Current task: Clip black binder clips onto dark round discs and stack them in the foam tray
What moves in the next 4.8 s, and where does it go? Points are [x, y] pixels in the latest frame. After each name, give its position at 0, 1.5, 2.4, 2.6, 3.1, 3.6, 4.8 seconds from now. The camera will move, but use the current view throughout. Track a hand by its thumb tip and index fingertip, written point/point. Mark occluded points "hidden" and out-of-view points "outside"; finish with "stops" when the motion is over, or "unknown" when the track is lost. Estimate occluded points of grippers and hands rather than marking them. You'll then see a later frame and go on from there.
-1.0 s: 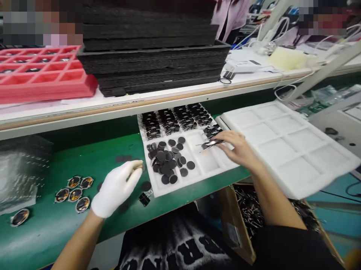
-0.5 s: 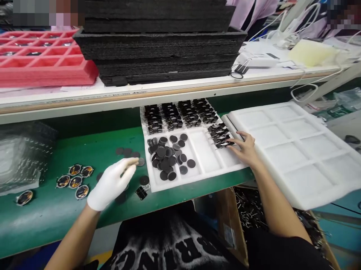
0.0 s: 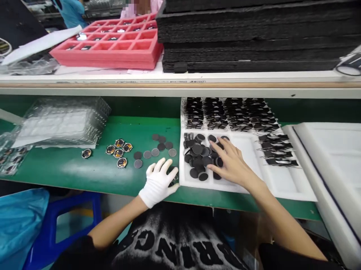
dark round disc: hidden [140, 143] [133, 147] [133, 147] [133, 144] [158, 146] [197, 151]
round black and orange component: [127, 148] [127, 147] hidden hidden hidden [151, 149] [196, 153]
black binder clip: [174, 180] [174, 180] [174, 180] [174, 180] [174, 180] [174, 180] [182, 155]
left hand: [176, 183]/[176, 171] [131, 154]/[127, 145] [136, 153]/[130, 146] [136, 153]/[131, 145] [136, 153]/[130, 138] [153, 149]/[148, 153] [177, 160]/[160, 164]
right hand: [208, 164]/[209, 144] [140, 144]/[138, 141] [133, 147]/[133, 151] [136, 148]/[132, 153] [129, 145]/[133, 144] [151, 153]/[153, 147] [197, 152]/[195, 149]

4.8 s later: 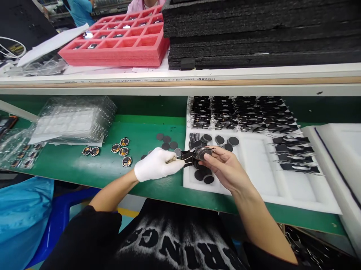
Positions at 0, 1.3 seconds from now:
dark round disc: [204, 153] [198, 178]
black binder clip: [187, 157] [192, 179]
left hand: [182, 162]/[165, 166] [212, 225]/[221, 220]
right hand: [203, 155]/[201, 152] outside

